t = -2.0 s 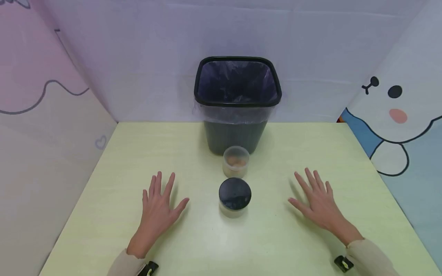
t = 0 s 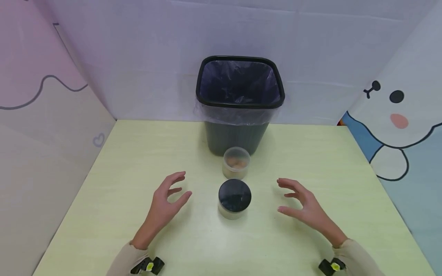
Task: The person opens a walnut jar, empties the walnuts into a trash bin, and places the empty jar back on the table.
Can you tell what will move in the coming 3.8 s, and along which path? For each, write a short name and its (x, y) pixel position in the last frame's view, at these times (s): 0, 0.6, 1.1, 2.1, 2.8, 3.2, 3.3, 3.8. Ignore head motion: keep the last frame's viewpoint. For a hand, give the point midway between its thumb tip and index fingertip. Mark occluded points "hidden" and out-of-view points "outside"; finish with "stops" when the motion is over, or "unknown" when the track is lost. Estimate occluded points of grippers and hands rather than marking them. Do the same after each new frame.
clear plastic walnut jar: (234, 210) (234, 210) (234, 210) (234, 210) (237, 208) (242, 201) stops
left hand: (187, 183) (194, 184) (202, 185) (214, 187) (221, 189) (226, 192) (228, 193) (234, 198)
right hand: (277, 193) (265, 195) (254, 197) (234, 203) (235, 201) stops

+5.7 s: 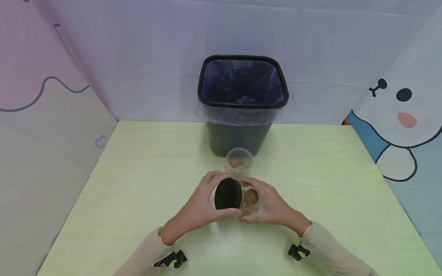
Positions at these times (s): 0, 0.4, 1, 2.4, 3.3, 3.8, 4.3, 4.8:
round black jar lid: (228, 195) (228, 200) (228, 201) (228, 203) stops
left hand: (235, 196) (229, 210) (232, 202) (233, 205) (230, 212) (227, 213) (232, 205) (232, 205)

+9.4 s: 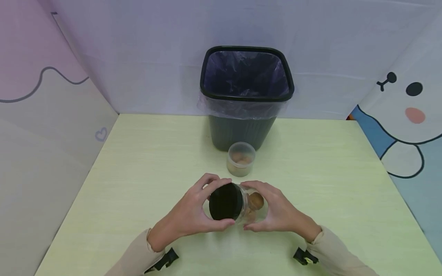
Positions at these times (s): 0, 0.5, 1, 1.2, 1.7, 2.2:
round black jar lid: (226, 202) (221, 199) (216, 197) (215, 196) (210, 193) (205, 189)
left hand: (231, 202) (227, 200) (223, 198) (222, 196) (217, 191) (214, 188)
right hand: (241, 206) (244, 205) (246, 204) (247, 204) (248, 203) (250, 202)

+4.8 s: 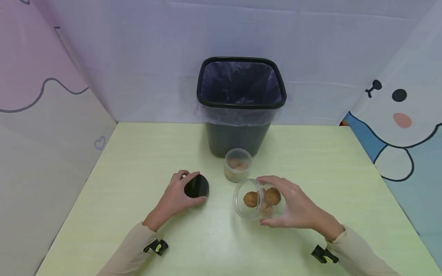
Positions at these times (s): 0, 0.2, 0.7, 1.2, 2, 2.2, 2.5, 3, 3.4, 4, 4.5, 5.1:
clear plastic walnut jar: hidden (260, 197) (262, 192) (264, 189) (267, 182) (269, 179) (272, 176) (277, 169) (282, 164) (290, 152) (295, 143) (303, 127)

